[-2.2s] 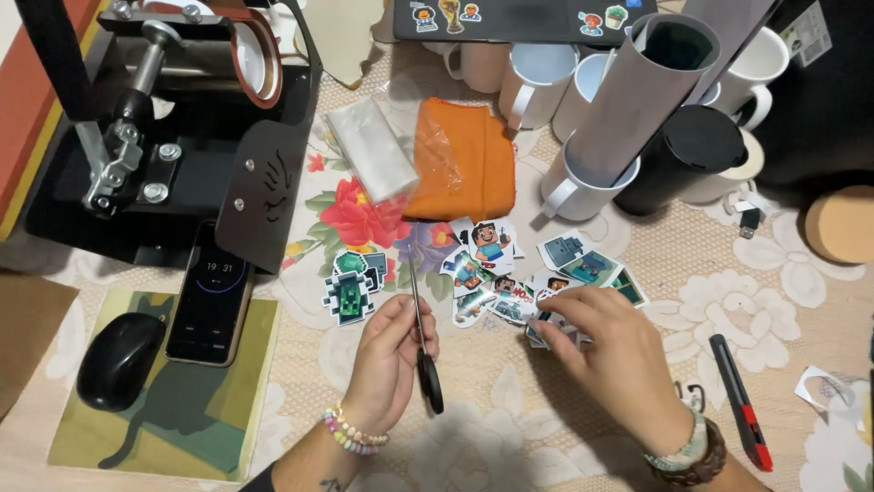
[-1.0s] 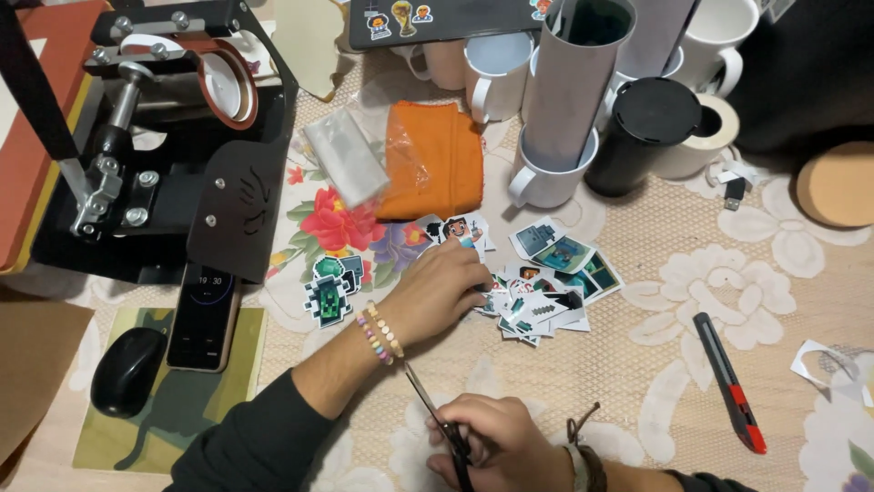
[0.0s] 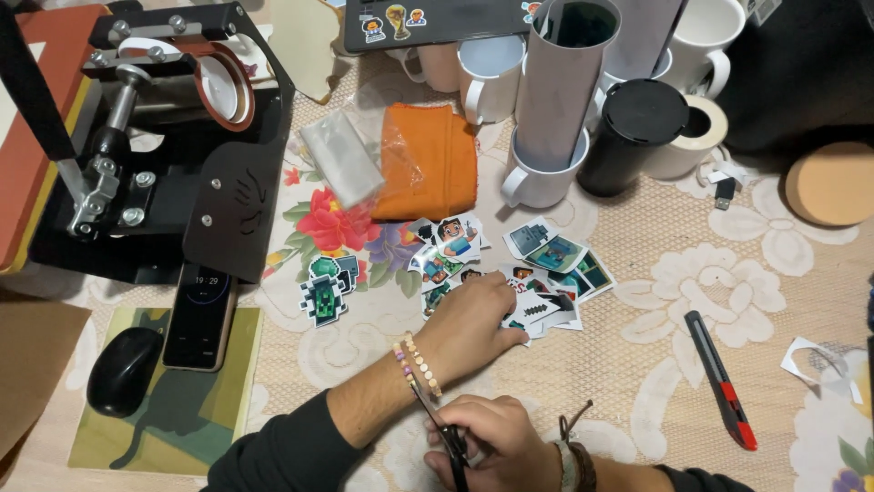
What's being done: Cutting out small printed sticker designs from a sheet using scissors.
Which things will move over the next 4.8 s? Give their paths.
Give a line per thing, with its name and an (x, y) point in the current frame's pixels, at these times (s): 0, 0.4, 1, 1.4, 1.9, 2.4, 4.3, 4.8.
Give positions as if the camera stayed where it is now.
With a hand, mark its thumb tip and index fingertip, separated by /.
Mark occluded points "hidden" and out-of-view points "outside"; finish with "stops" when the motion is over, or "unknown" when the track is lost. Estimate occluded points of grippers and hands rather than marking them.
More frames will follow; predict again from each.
black-handled scissors: (441, 430) (441, 423) (445, 436) (445, 436) (467, 424) (539, 289) (785, 258) (706, 437)
pixel sword sticker: (534, 312) (535, 311) (534, 309) (533, 308) (543, 303) (514, 304) stops
tiny white paper scrap: hidden hidden hidden hidden hidden (497, 279) (756, 336) (756, 336)
left hand: (525, 339)/(503, 320) (511, 321)/(502, 323) (526, 334)/(522, 346) (525, 344)/(515, 356) (519, 330)/(509, 339) (503, 286)/(505, 293) (567, 275)/(593, 263) (535, 242)/(528, 221)
right hand: (428, 462)/(431, 426) (427, 455)/(429, 421) (431, 461)/(438, 435) (431, 459)/(439, 431) (446, 431)/(453, 408) (548, 331)/(550, 318) (738, 297)/(776, 255) (662, 453)/(648, 467)

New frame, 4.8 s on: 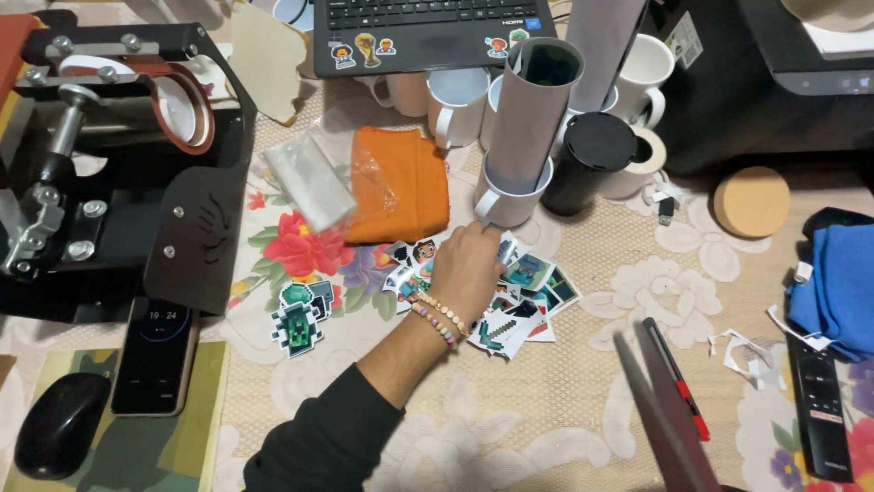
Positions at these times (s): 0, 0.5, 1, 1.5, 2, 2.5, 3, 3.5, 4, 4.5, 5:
black-handled scissors: (683, 458) (787, 411) (663, 262) (656, 264) (637, 276) (623, 269) (580, 289) (539, 337) (544, 338) (546, 338) (553, 329)
dark teal blocky figure sticker: (507, 250) (525, 247) (545, 305) (514, 276) (506, 310) (513, 290) (519, 294) (493, 296) (504, 303) (507, 303) (522, 301)
left hand: (502, 266)/(494, 246) (523, 256)/(520, 249) (521, 307)/(516, 317) (517, 296)/(486, 329) (543, 325)/(533, 315) (528, 299)/(519, 326) (531, 302)/(518, 341) (508, 302)/(474, 357) (519, 313)/(502, 346) (520, 317)/(499, 341) (531, 324)/(540, 293)
right hand: (647, 477)/(633, 490) (811, 446)/(791, 458) (581, 302)/(630, 294) (571, 314)/(616, 291) (564, 316)/(596, 301) (553, 312)/(590, 295) (520, 330)/(546, 319) (490, 382)/(518, 377) (497, 373)/(521, 366) (501, 370)/(506, 329) (504, 350)/(510, 334)

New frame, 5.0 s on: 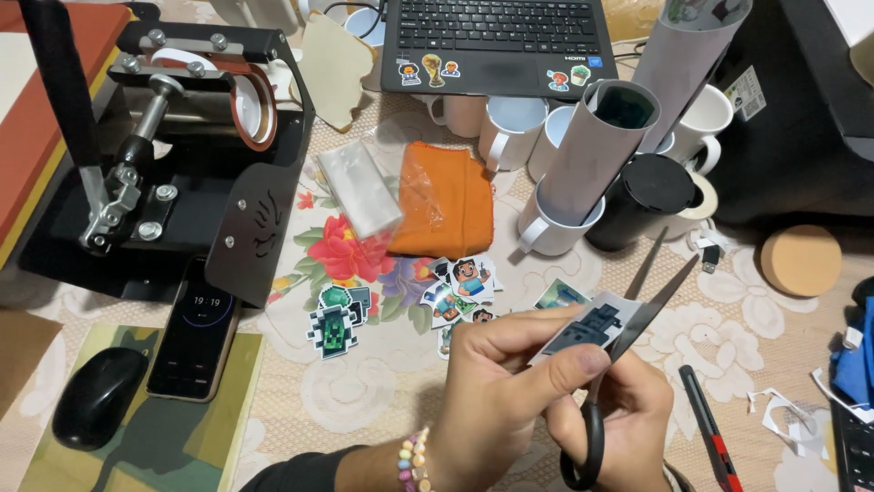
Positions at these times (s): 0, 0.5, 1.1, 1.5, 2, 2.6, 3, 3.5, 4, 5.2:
black-handled scissors: (601, 364) (605, 369) (589, 372) (588, 367) (580, 375) (585, 372) (587, 364) (586, 362) (590, 365) (622, 355)
dark teal blocky figure sticker: (590, 332) (584, 340) (554, 329) (556, 331) (541, 334) (541, 336) (536, 333) (535, 333) (540, 336) (586, 359)
left hand: (599, 356)/(606, 327) (593, 353)/(580, 386) (567, 343)/(557, 356) (564, 345)/(550, 359) (551, 350)/(528, 358) (547, 360)/(541, 347) (548, 315)/(546, 346) (549, 313)/(542, 337) (553, 314)/(547, 337) (579, 348)/(570, 354)
right hand: (548, 378)/(555, 363) (550, 390)/(557, 350) (536, 404)/(564, 409) (535, 402)/(564, 405) (531, 410)/(561, 419) (538, 410)/(565, 415) (541, 406)/(568, 405) (542, 405)/(567, 403) (544, 406)/(571, 405) (561, 394)/(556, 375)

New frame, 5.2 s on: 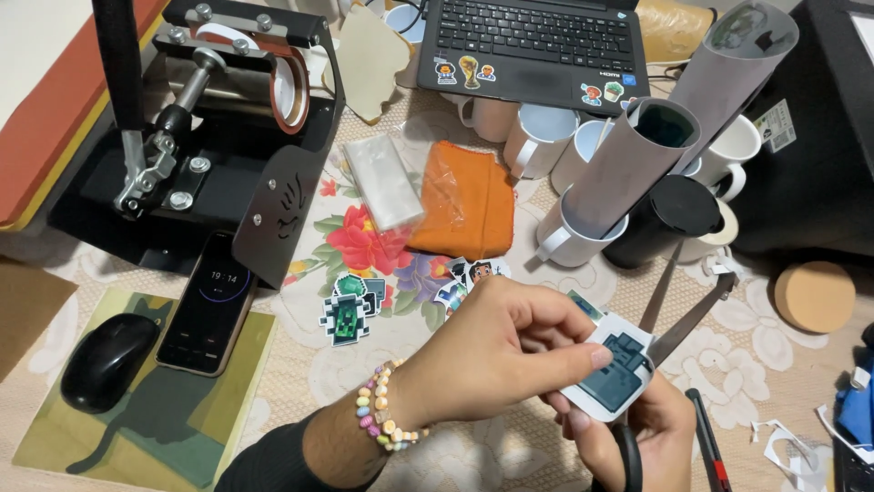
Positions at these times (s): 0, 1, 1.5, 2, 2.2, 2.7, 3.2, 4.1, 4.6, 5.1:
black-handled scissors: (639, 372) (610, 383) (603, 383) (598, 391) (611, 389) (616, 366) (615, 359) (621, 355) (624, 355) (618, 364)
dark teal blocky figure sticker: (612, 370) (568, 354) (554, 359) (551, 365) (570, 358) (591, 323) (591, 322) (594, 326) (590, 322) (579, 306)
left hand: (606, 359)/(595, 365) (569, 330)/(547, 338) (561, 333)/(524, 343) (558, 344)/(536, 352) (591, 338)/(571, 356) (608, 318)/(582, 375) (608, 320)/(586, 368) (612, 323)/(586, 370) (610, 322)/(589, 362) (590, 304)/(592, 322)
right hand: (575, 404)/(569, 385) (558, 420)/(587, 423) (556, 419)/(582, 426) (552, 431)/(584, 440) (559, 426)/(593, 439) (564, 389)/(583, 406) (567, 387)/(586, 392) (570, 388)/(581, 378) (569, 389)/(577, 381) (578, 406)/(576, 344)

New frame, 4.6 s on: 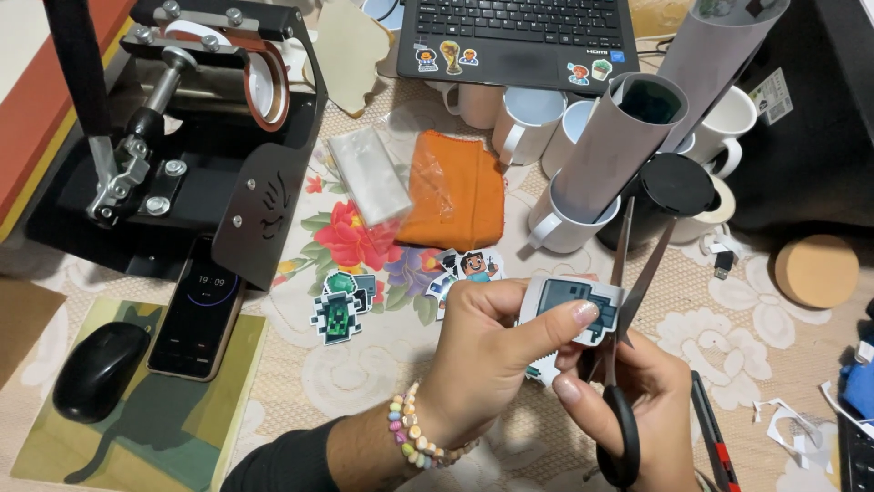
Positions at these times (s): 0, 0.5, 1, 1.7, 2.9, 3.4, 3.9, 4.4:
black-handled scissors: (613, 342) (608, 351) (604, 349) (613, 341) (642, 401) (633, 406) (639, 408) (644, 397)
dark teal blocky figure sticker: (572, 310) (561, 294) (567, 307) (573, 310) (575, 353) (575, 366) (580, 367) (597, 360)
left hand: (592, 310)/(572, 351) (572, 291)/(574, 310) (588, 303)/(565, 359) (590, 308)/(572, 344) (594, 371)/(574, 371) (593, 385)/(585, 377) (597, 382)/(587, 372) (613, 368)/(603, 368)
right hand: (558, 378)/(567, 370) (568, 395)/(565, 332) (554, 380)/(576, 388) (563, 372)/(575, 367) (626, 456)/(629, 452) (619, 471)/(658, 473) (616, 466)/(647, 470) (599, 442)/(611, 440)

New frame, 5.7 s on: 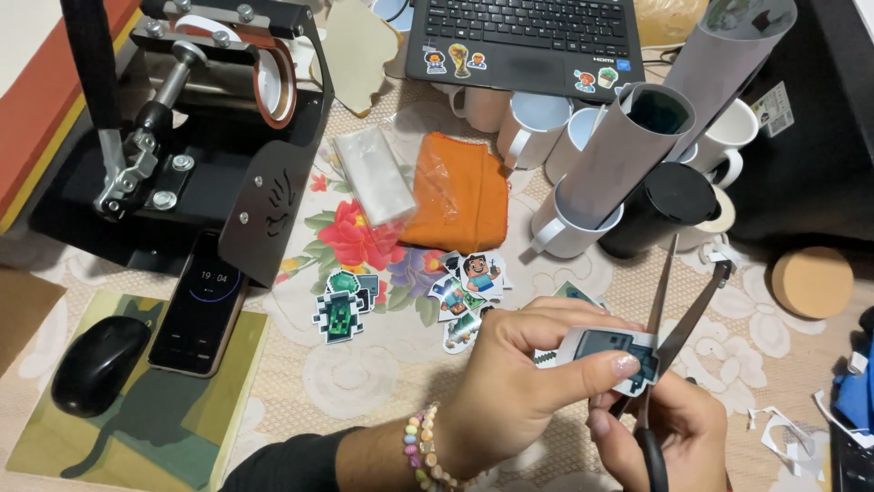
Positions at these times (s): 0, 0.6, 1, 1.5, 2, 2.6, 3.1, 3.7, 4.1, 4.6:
black-handled scissors: (647, 385) (653, 397) (652, 425) (641, 441) (635, 436) (636, 440) (635, 439) (654, 440) (653, 424) (658, 415)
dark teal blocky figure sticker: (615, 358) (610, 361) (598, 385) (591, 402) (589, 399) (591, 404) (593, 406) (624, 403) (635, 390) (645, 396)
left hand: (629, 367)/(628, 358) (623, 375)/(615, 369) (613, 405)/(594, 398) (608, 425)/(581, 414) (606, 420)/(585, 415) (609, 425)/(608, 407) (609, 423)/(604, 410) (628, 366)/(609, 393) (631, 359)/(616, 373) (629, 376)/(617, 389)
right hand: (594, 409)/(607, 413) (602, 429)/(616, 439) outside/(641, 486) outside outside (617, 490)/outside (617, 489)/(639, 489) (610, 474)/(637, 476) (603, 454)/(614, 452) (606, 444)/(614, 442)

